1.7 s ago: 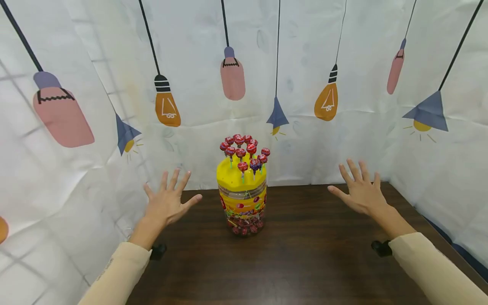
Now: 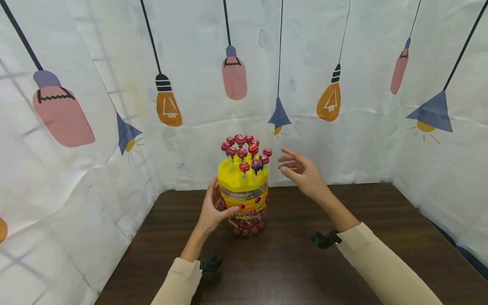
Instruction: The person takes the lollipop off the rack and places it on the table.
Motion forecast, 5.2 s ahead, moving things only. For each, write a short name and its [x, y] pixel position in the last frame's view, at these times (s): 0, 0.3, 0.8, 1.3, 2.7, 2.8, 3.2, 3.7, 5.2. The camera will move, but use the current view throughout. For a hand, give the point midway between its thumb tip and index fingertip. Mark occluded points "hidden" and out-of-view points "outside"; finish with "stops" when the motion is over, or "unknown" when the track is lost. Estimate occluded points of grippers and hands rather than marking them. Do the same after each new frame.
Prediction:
dark red lollipop with green stick: [267, 153] [267, 153] [267, 153] [268, 153] [290, 177] [292, 179] [295, 185] [297, 191] [296, 203]
right hand: [274, 159] [267, 151] [261, 151] [259, 153] [283, 176] [284, 178] [289, 185] [291, 191] [290, 205]

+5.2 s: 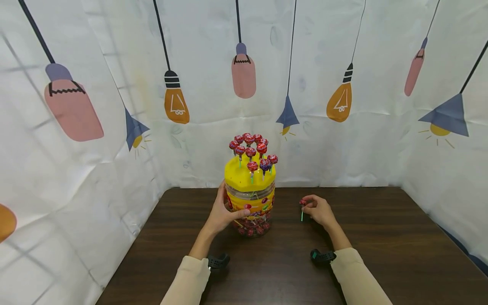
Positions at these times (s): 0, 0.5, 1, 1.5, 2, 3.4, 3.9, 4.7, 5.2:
dark red lollipop with green stick: [272, 160] [272, 160] [272, 160] [272, 160] [272, 160] [277, 153] [286, 156] [304, 175] [311, 182]
right hand: [297, 206] [295, 207] [295, 206] [293, 186] [277, 171] [270, 153] [279, 156] [296, 176] [304, 182]

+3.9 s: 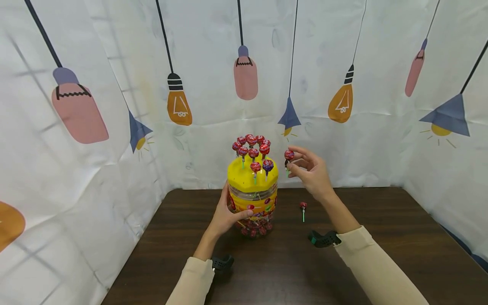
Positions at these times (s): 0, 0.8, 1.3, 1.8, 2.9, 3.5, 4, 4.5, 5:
dark red lollipop with green stick: [289, 157] [306, 175] [313, 182] [315, 193] [311, 203] stops
right hand: [281, 157] [299, 176] [306, 183] [308, 194] [304, 205] [304, 207] [304, 194] [281, 170] [262, 167]

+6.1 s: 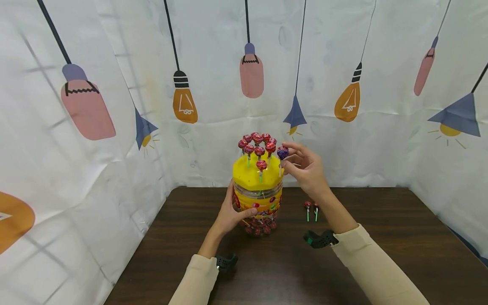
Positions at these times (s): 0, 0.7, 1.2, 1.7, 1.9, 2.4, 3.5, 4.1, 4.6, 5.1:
purple lollipop with white stick: [282, 154] [300, 167] [312, 177] [320, 184] [323, 187] [326, 194] [327, 202] [323, 204] [328, 204] [328, 204]
right hand: [275, 154] [292, 167] [304, 178] [314, 185] [316, 188] [320, 196] [320, 205] [318, 207] [317, 193] [303, 177]

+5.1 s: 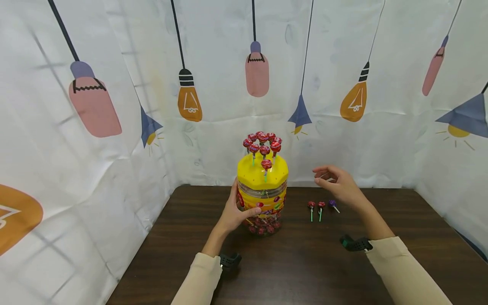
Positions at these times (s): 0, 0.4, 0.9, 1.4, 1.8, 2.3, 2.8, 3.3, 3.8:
bright red lollipop with green stick: [266, 165] [266, 165] [266, 165] [265, 166] [265, 166] [272, 159] [300, 168] [315, 178] [331, 182]
right hand: [308, 177] [286, 168] [263, 167] [259, 167] [258, 166] [265, 159] [293, 168] [310, 179] [326, 182]

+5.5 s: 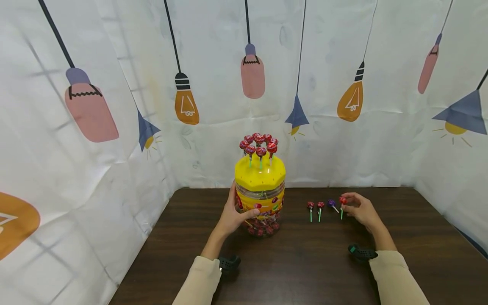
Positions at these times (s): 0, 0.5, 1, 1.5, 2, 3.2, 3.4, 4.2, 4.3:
right hand: [336, 202] [335, 203] [333, 207] [336, 204] [337, 177] [266, 150] [264, 150] [269, 141] [271, 143]

